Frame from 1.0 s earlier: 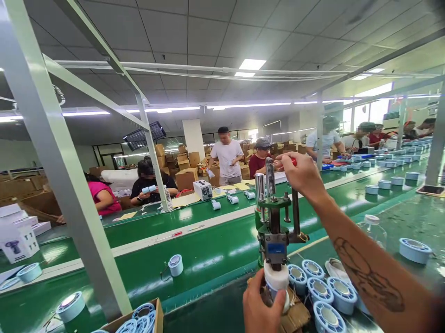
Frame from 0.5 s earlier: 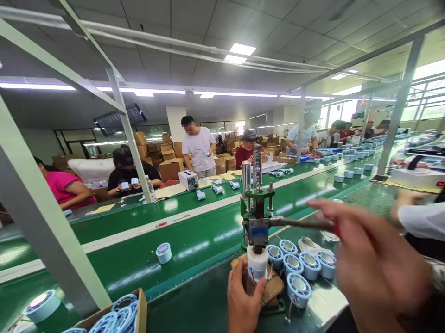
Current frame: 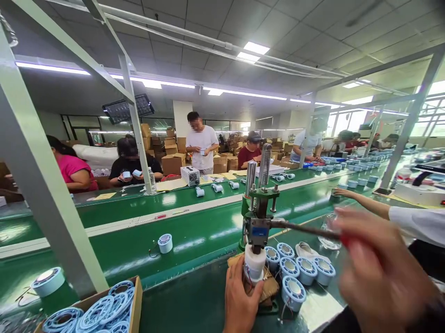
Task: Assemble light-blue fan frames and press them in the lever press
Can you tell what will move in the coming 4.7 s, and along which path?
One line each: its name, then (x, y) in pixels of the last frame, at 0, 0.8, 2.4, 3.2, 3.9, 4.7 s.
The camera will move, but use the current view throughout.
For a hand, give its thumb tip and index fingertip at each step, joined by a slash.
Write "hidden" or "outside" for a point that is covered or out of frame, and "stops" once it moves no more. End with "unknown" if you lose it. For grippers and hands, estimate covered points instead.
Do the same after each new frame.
press lever with red knob: (313, 231) (286, 186) hidden hidden (286, 177) (286, 177)
light-blue fan housing with grille: (253, 277) (264, 299) hidden hidden hidden hidden
light-blue fan housing: (165, 243) (165, 243) (165, 243) (171, 256) (212, 322) (207, 313)
left hand: (256, 282)/(243, 259) (264, 316)/(258, 286) outside/(200, 318) outside/(98, 325) (191, 329)/(196, 315) outside/(188, 320)
right hand: (333, 209)/(319, 196) (283, 151)/(277, 153) (214, 303)/(212, 283) (183, 258)/(186, 238) outside/(200, 306) outside/(197, 319)

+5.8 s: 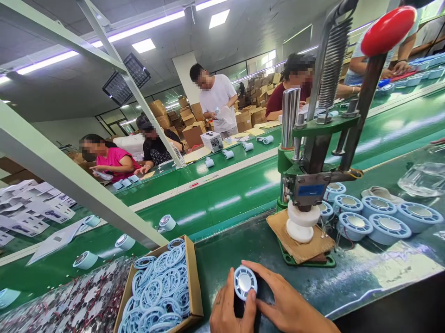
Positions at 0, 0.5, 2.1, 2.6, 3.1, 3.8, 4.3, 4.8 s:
press lever with red knob: (367, 91) (367, 91) hidden hidden (422, 133) hidden hidden hidden
light-blue fan housing: (245, 284) (245, 283) hidden hidden (298, 233) (299, 234) (301, 230) (303, 232)
light-blue ring grille: (245, 282) (244, 282) hidden hidden (297, 226) stops

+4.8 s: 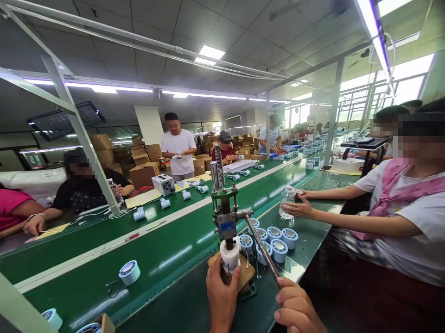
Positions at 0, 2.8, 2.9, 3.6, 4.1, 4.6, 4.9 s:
light-blue fan housing: (129, 272) (178, 309) (189, 327) outside outside stops
left hand: (235, 266)/(223, 255) outside outside outside outside outside outside

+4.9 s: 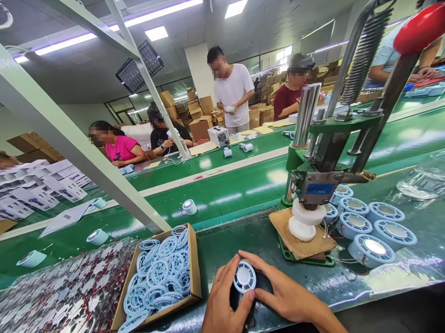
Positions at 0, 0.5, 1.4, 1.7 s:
press lever with red knob: (392, 91) (392, 91) (392, 91) (375, 105)
light-blue fan housing: (244, 277) (244, 281) (278, 239) (283, 222)
light-blue ring grille: (243, 276) (243, 279) (277, 236) (282, 220)
left hand: (248, 292)/(239, 258) (246, 292)/(233, 260) (281, 251)/(264, 229) (292, 230)/(273, 211)
right hand: (255, 294)/(242, 255) (252, 284)/(240, 260) (375, 237)/(340, 213) outside

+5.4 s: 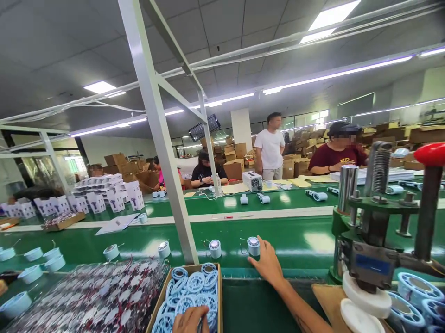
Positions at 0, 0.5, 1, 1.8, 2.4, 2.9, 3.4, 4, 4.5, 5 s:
light-blue fan housing: (254, 246) (260, 247) (291, 309) (292, 321) (290, 321) (287, 320) (322, 310) (381, 308) (361, 302) (353, 304)
light-blue ring grille: hidden hidden outside (280, 327) (281, 331) (279, 332) (301, 310) (359, 303) (357, 305) (358, 308)
right hand: (252, 254)/(254, 238) (256, 255)/(260, 241) outside/(283, 296) outside/(280, 304) outside/(279, 309) outside/(278, 308) outside/(321, 311) (413, 133)/(383, 135) unknown

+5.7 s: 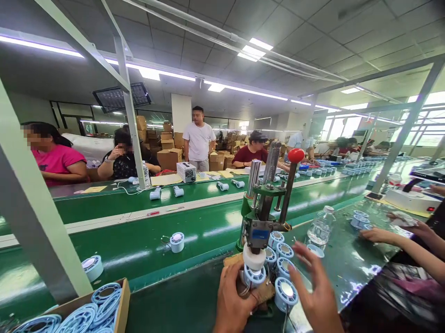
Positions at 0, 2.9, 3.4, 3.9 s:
light-blue fan housing: (177, 242) (198, 320) (204, 315) (202, 317)
right hand: (290, 262)/(296, 242) outside/(197, 287) outside/(196, 295) outside/(195, 296)

